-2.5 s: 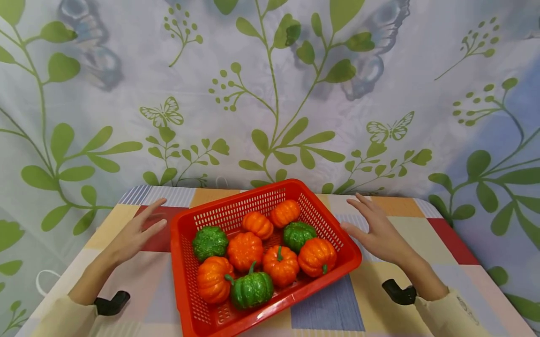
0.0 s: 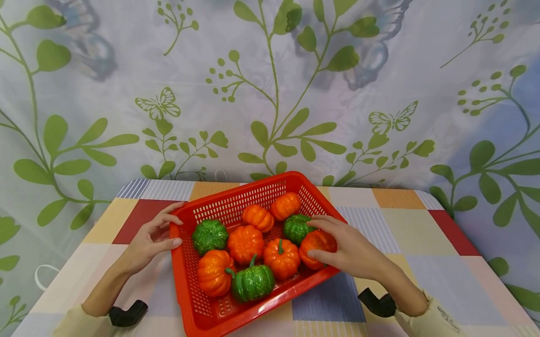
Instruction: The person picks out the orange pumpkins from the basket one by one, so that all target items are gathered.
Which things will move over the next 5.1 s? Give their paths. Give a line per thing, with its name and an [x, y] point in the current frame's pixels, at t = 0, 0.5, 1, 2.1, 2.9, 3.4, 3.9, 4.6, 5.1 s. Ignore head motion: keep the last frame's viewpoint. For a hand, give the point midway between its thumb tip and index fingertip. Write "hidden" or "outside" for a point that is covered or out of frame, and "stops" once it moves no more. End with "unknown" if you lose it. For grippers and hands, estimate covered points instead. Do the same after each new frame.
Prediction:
orange toy pumpkin: [316, 250] [315, 250] [314, 251] [313, 245] [318, 242] [323, 241] [338, 241] [361, 247] [374, 245]
right hand: [310, 239] [311, 243] [312, 246] [313, 241] [317, 237] [333, 234] [345, 234] [369, 240] [381, 242]

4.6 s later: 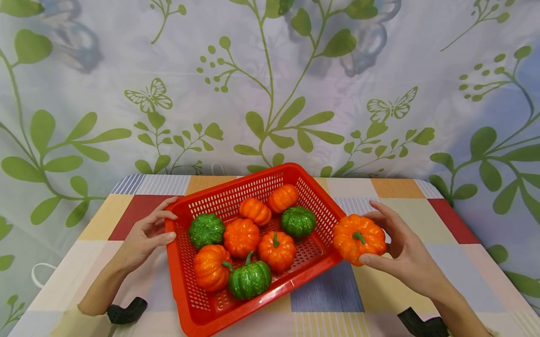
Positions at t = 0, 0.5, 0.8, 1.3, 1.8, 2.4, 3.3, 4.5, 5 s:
orange toy pumpkin: [359, 240] [373, 237] [381, 225] [379, 225] [375, 225] [371, 228] stops
right hand: [368, 232] [380, 234] [390, 220] [385, 219] [382, 218] [377, 221] [377, 221] [396, 211] [374, 222]

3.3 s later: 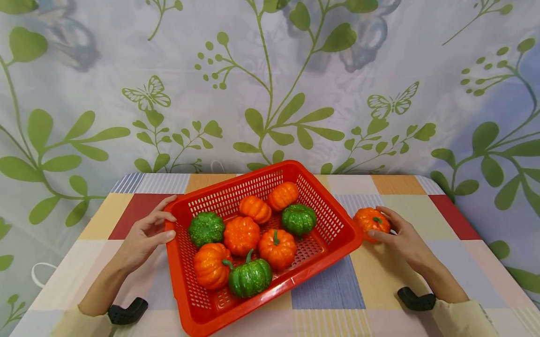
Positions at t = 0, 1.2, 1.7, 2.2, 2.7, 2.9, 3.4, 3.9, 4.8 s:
right hand: [378, 218] [397, 208] [375, 219] [329, 231] [278, 238] [271, 238] [268, 240] [273, 248] [275, 252]

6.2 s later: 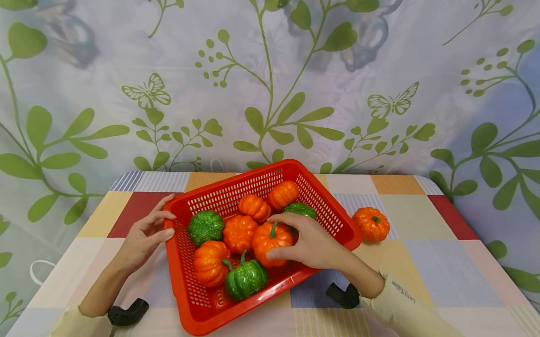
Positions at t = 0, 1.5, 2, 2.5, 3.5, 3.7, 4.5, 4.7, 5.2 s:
orange toy pumpkin: [273, 244] [325, 240] [351, 239] [386, 245] [418, 234] [414, 230] [409, 228] stops
right hand: [269, 238] [325, 235] [350, 235] [386, 240] [422, 223] [418, 220] stops

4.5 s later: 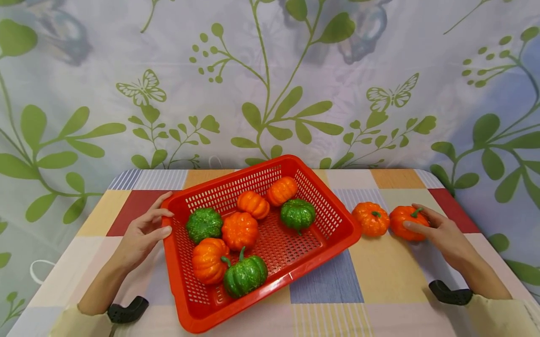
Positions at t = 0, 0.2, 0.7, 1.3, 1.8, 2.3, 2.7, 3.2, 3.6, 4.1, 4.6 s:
right hand: [414, 213] [414, 212] [417, 212] [418, 212] [433, 202] [390, 211] [342, 224] [287, 237] [243, 255] [213, 255] [203, 257]

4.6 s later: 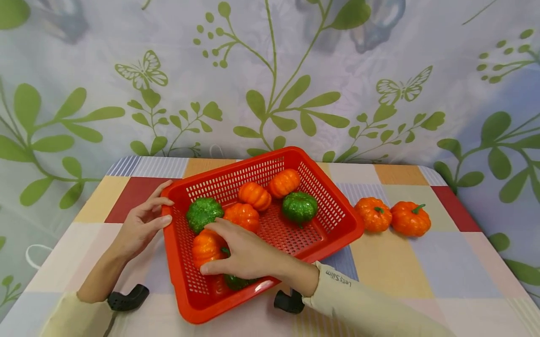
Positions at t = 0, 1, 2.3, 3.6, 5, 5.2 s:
orange toy pumpkin: [209, 252] [211, 255] [209, 252] [231, 234] [310, 256] [322, 258]
right hand: [204, 249] [210, 251] [203, 244] [233, 230] [313, 257] [326, 259]

